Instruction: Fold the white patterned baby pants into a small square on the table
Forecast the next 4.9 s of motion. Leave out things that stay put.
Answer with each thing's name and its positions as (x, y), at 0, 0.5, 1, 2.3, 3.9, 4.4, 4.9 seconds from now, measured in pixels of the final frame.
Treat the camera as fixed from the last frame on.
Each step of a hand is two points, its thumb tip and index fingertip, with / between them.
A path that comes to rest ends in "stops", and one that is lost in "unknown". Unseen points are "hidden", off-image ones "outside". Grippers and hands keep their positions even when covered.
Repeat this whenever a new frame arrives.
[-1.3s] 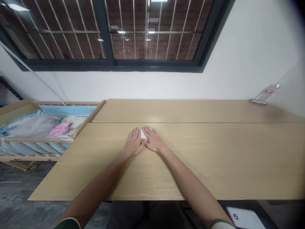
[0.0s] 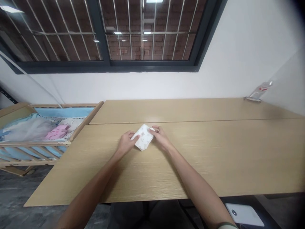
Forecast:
white patterned baby pants: (143, 137) (146, 139) (146, 139) (146, 139) outside outside outside
left hand: (139, 134)/(137, 134) (139, 143)/(139, 137) (143, 143)/(142, 140) (144, 142)/(141, 144) unknown
right hand: (149, 129)/(152, 126) (150, 133)/(152, 128) (150, 131)/(151, 126) (149, 131)/(148, 124) outside outside outside

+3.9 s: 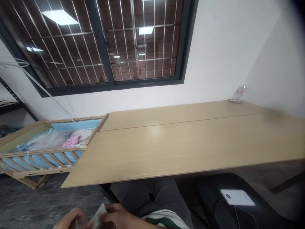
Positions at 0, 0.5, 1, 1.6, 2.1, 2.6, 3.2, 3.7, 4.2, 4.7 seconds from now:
white patterned baby pants: (98, 218) (100, 219) (86, 221) (129, 164) (146, 163) (146, 162) (145, 155) (145, 152) (145, 149) (144, 149)
right hand: (97, 216)/(101, 211) (100, 214)/(102, 208) (116, 200)/(114, 195) (149, 140)/(146, 137) (157, 139)/(155, 136) (156, 141)/(153, 142) (154, 133)/(152, 133) (154, 130)/(152, 129) (155, 128)/(152, 128) (153, 126)/(153, 126)

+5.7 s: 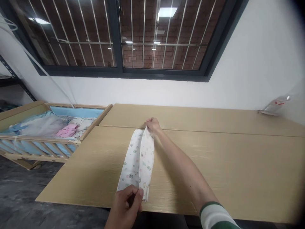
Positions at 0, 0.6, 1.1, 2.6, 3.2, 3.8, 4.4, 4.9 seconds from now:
white patterned baby pants: (139, 162) (135, 165) (136, 158) (145, 165) (146, 164) (150, 173) (151, 155) (149, 150)
left hand: (142, 187)/(139, 207) (117, 191)/(114, 199) (135, 213)/(135, 194) (155, 213)/(151, 194) (149, 211)/(150, 194) (137, 214)/(147, 214) (144, 142)/(145, 142) (145, 137)/(147, 133)

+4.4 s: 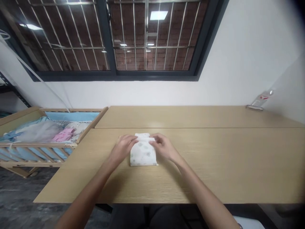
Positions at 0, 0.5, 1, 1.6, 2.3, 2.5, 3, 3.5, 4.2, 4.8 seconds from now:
white patterned baby pants: (143, 151) (143, 147) (143, 145) (142, 149) (144, 146) (144, 143) (145, 140) stops
left hand: (137, 140)/(138, 139) (139, 135)/(140, 132) (149, 171)/(144, 163) (147, 169)/(141, 158) (136, 157)/(138, 158) (138, 149)/(138, 152) (139, 142)/(140, 142) (136, 140)/(133, 144) (146, 147)/(143, 136) (143, 148)/(139, 137)
right hand: (150, 140)/(149, 137) (149, 133)/(148, 133) (129, 166)/(121, 158) (137, 142)/(134, 135) (147, 151)/(144, 146) (154, 165)/(146, 146) (150, 140)/(148, 141) (150, 138)/(152, 134) (143, 147)/(142, 136) (144, 146)/(147, 135)

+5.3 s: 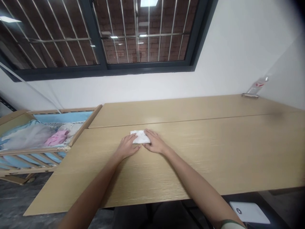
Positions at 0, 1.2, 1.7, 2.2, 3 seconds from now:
white patterned baby pants: (141, 137) (143, 145) (143, 146) (143, 141) (143, 145)
left hand: (139, 146)/(138, 137) (138, 147)/(136, 139) (142, 153)/(139, 148) (158, 167)/(151, 153) (141, 151)/(137, 149)
right hand: (144, 144)/(144, 131) (147, 137)/(149, 131) (146, 137)/(145, 128) (137, 158)/(129, 151) (149, 132)/(147, 126)

